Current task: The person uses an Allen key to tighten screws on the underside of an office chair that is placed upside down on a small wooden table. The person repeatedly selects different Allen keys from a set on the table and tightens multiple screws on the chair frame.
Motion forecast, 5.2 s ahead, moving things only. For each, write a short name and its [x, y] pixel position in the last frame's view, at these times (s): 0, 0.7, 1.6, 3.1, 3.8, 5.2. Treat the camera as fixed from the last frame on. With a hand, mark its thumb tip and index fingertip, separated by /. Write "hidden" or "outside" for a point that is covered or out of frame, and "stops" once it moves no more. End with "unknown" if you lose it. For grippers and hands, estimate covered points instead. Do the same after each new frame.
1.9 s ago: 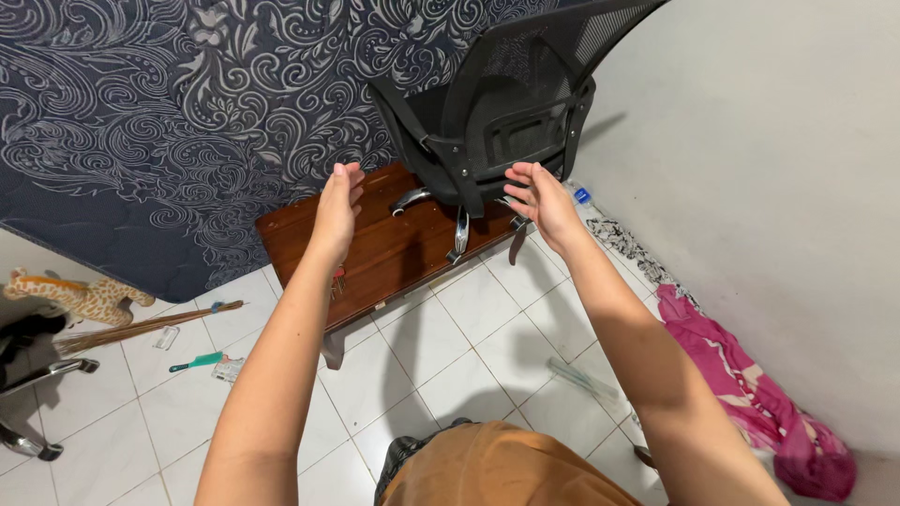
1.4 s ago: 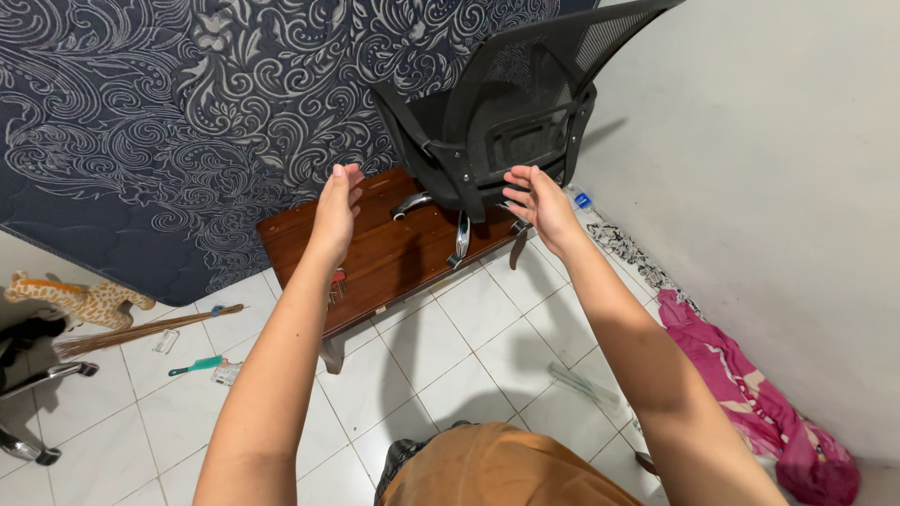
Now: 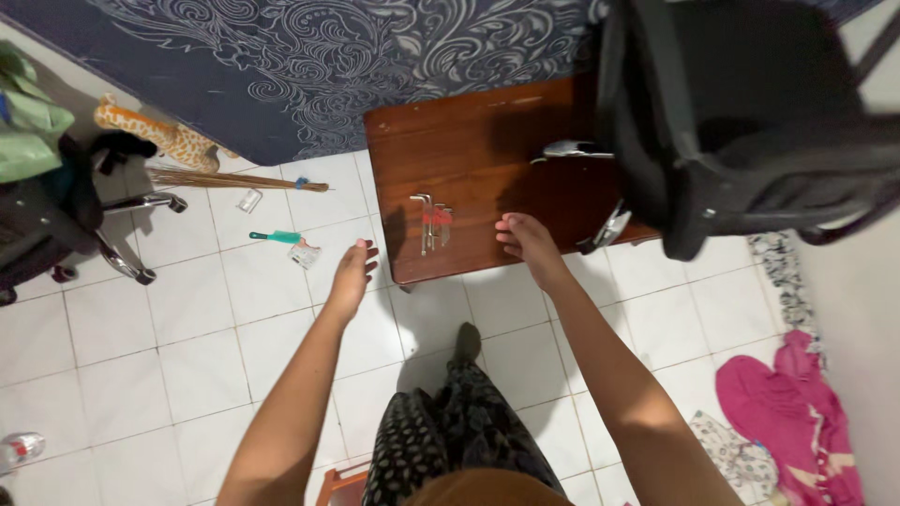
black mesh office chair: [745, 134] [745, 134] [745, 134] [745, 134] [745, 134] [796, 172]
Allen key set in red holder: [436, 219] [459, 215] [446, 219] [424, 229] stops
long silver Allen key: hidden hidden hidden [387, 42] [605, 236] [714, 248]
left hand: [360, 241]/[372, 242] [440, 241]/[438, 240] [443, 242]/[436, 236] outside [605, 228]/[608, 229] [687, 218]/[715, 167]
right hand: [516, 220]/[505, 217] [454, 238]/[457, 231] [471, 231]/[467, 233] [383, 85]/[378, 80] [576, 314]/[561, 299] [727, 277]/[705, 272]

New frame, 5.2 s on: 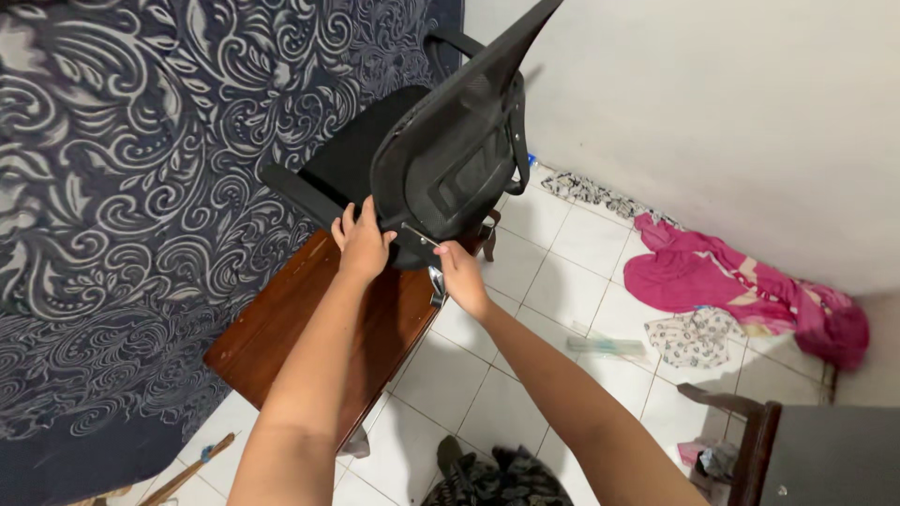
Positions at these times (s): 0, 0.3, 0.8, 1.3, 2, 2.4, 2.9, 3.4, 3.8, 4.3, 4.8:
right hand: [442, 246]/[438, 251] [440, 246]/[434, 250] [435, 251]/[440, 252] [443, 253]/[431, 251] [446, 251]/[443, 261] [448, 255]/[442, 242] [440, 258]/[433, 244] [439, 268]/[438, 257] [443, 262]/[435, 254] stops

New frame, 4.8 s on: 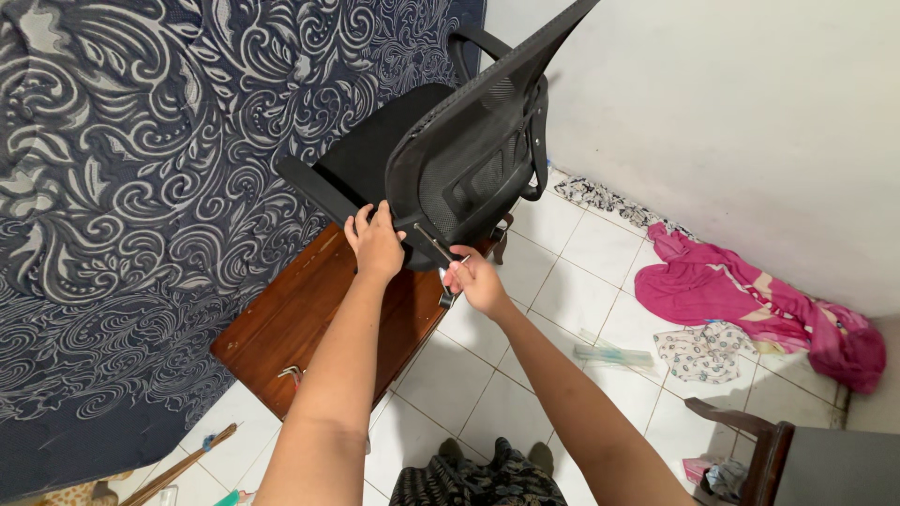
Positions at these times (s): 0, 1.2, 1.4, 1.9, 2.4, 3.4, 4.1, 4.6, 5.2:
right hand: [454, 262]/[450, 251] [442, 265]/[431, 267] [451, 280]/[445, 269] [459, 259]/[455, 251] [452, 261]/[446, 247] [449, 272]/[441, 262] [455, 263]/[447, 252] [439, 275]/[442, 255] [441, 275]/[443, 264]

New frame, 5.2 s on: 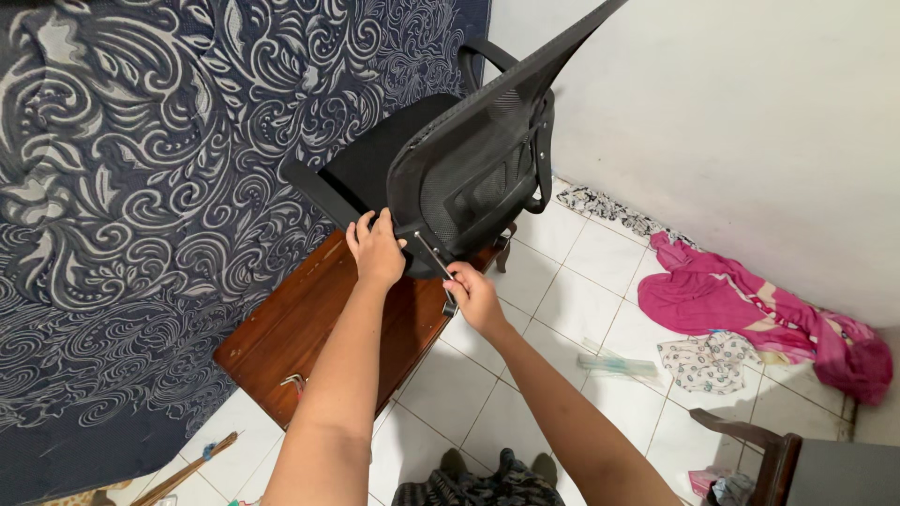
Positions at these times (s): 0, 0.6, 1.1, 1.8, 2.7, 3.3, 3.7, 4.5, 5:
right hand: [447, 282]/[448, 271] [464, 268]/[460, 260] [477, 258]/[453, 265] [448, 282]/[448, 279] [456, 280]/[450, 268] [455, 278]/[442, 269] [448, 282]/[436, 273] [445, 291]/[439, 278] [455, 283]/[436, 285]

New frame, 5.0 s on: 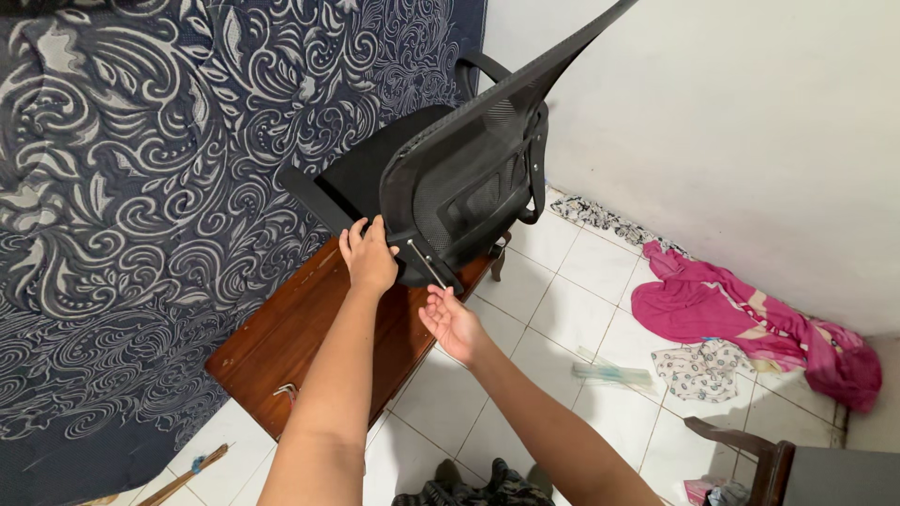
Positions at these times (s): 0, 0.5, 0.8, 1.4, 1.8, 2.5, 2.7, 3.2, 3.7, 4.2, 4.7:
left hand: [394, 250]/[379, 218] [390, 251]/[377, 217] [392, 250]/[378, 218] [391, 250]/[378, 217] [393, 250]/[379, 217] [393, 248]/[379, 216] [393, 250]/[379, 217] [391, 249]/[377, 216] [396, 252]/[376, 231] [397, 242]/[404, 243] [401, 238]/[404, 239]
right hand: [451, 289]/[432, 291] [442, 296]/[436, 275] [442, 285]/[435, 271] [435, 297]/[431, 283] [455, 274]/[448, 269] [430, 301]/[424, 284] [448, 281]/[444, 267] [444, 289]/[443, 285] [438, 287]/[435, 287] stops

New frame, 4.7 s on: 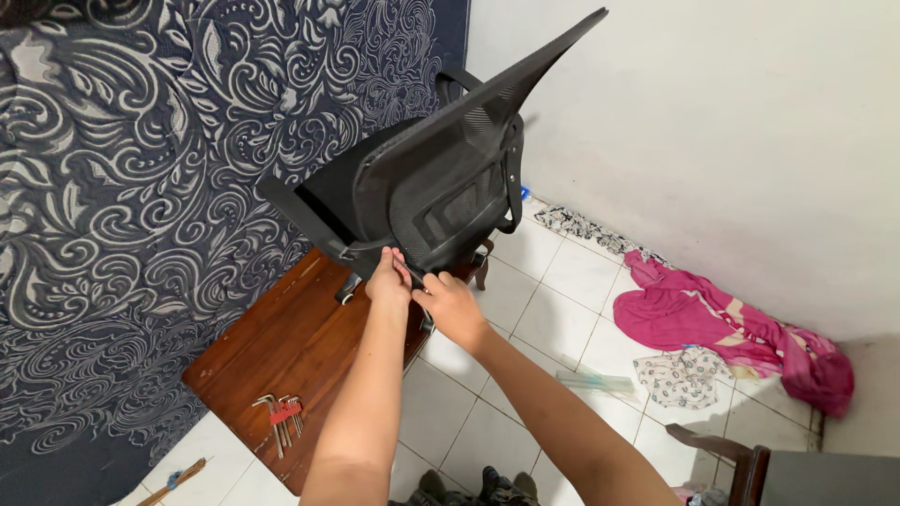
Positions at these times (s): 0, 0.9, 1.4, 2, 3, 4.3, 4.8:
long silver Allen key: [412, 274] [418, 286] [417, 307] [316, 371] [318, 361] [342, 315] [459, 339]
small silver screw: [392, 254] [381, 257] [364, 288] [234, 386] [278, 377] hidden [243, 451]
left hand: [387, 247]/[390, 249] [371, 254]/[377, 254] [357, 290]/[352, 285] [234, 383]/[234, 375] [276, 377]/[274, 382] [320, 334]/[330, 334] [436, 340]/[439, 334]
right hand: [428, 300]/[416, 295] [446, 281]/[438, 279] [423, 281]/[415, 277] [290, 350]/[276, 349] [313, 343]/[310, 343] [353, 314]/[347, 303] [474, 351]/[467, 359]

